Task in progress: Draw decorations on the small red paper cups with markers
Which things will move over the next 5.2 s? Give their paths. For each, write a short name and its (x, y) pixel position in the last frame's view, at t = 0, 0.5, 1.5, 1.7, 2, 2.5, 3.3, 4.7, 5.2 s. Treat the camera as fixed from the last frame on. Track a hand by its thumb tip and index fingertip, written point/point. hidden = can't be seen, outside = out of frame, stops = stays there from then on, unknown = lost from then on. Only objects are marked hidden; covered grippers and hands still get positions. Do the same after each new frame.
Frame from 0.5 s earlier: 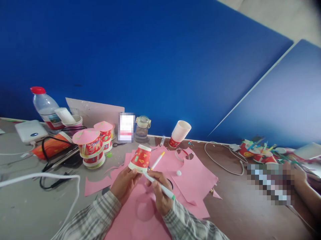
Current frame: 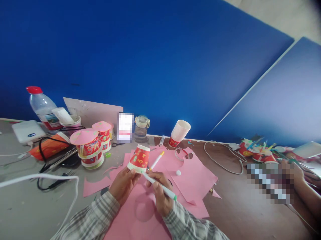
small red paper cup: (139, 159) (140, 159) (145, 162) (145, 162) (144, 163) (141, 159) stops
white marker with green end: (160, 186) (162, 184) (155, 186) (155, 188) (154, 188) (161, 193) (159, 189) (162, 186) hidden
left hand: (135, 170)/(138, 162) (135, 170)/(138, 163) (135, 169)/(144, 166) (134, 170)/(144, 167) (137, 174)/(144, 169) (133, 168)/(140, 164) stops
right hand: (156, 182)/(149, 177) (158, 179)/(151, 174) (149, 178)/(149, 169) (149, 177)/(147, 172) (149, 178)/(145, 173) (157, 191)/(148, 177) (155, 187)/(147, 179) (159, 182)/(151, 176) unknown

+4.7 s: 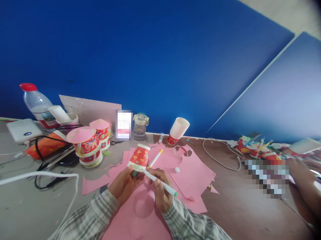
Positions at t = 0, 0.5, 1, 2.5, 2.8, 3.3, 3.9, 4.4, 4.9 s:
small red paper cup: (139, 157) (139, 157) (139, 158) (145, 161) (144, 161) (143, 161) (140, 158) stops
white marker with green end: (160, 183) hidden hidden (154, 188) (151, 186) (151, 188) (159, 188) (158, 185) (159, 185)
left hand: (131, 166)/(137, 163) (131, 166)/(137, 162) (130, 166)/(138, 162) (134, 169)/(143, 164) (135, 171)/(142, 165) (137, 172)/(140, 162) (133, 168)/(138, 160) stops

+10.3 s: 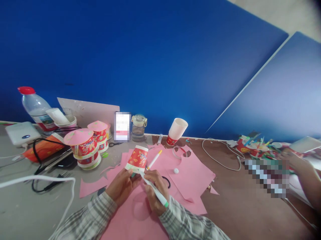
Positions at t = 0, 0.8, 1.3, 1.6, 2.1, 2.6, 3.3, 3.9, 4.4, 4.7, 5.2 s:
white marker with green end: (154, 189) (155, 188) (155, 188) (159, 185) (158, 185) (158, 184) (158, 186) (158, 184) (157, 187) stops
right hand: (147, 184)/(144, 178) (147, 184)/(144, 178) (148, 183)/(144, 179) (152, 180)/(148, 177) (151, 180)/(147, 176) (153, 179)/(148, 175) (153, 181)/(148, 177) (152, 179)/(148, 175) (152, 182)/(147, 179) (150, 183)/(145, 178) (149, 182)/(145, 178)

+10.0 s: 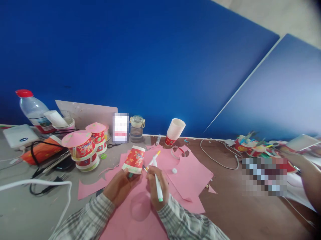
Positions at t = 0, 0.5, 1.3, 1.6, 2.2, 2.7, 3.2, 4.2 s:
white marker with green end: (157, 181) (151, 182) (147, 185) (156, 191) (155, 186) stops
left hand: (127, 169)/(133, 163) (128, 170)/(138, 165) (134, 175)/(137, 166) (132, 172)/(136, 163) stops
right hand: (151, 176)/(149, 168) (144, 179)/(144, 170) (142, 179)/(139, 173) (149, 190)/(144, 174) (152, 184)/(142, 179) (152, 182)/(142, 178) stops

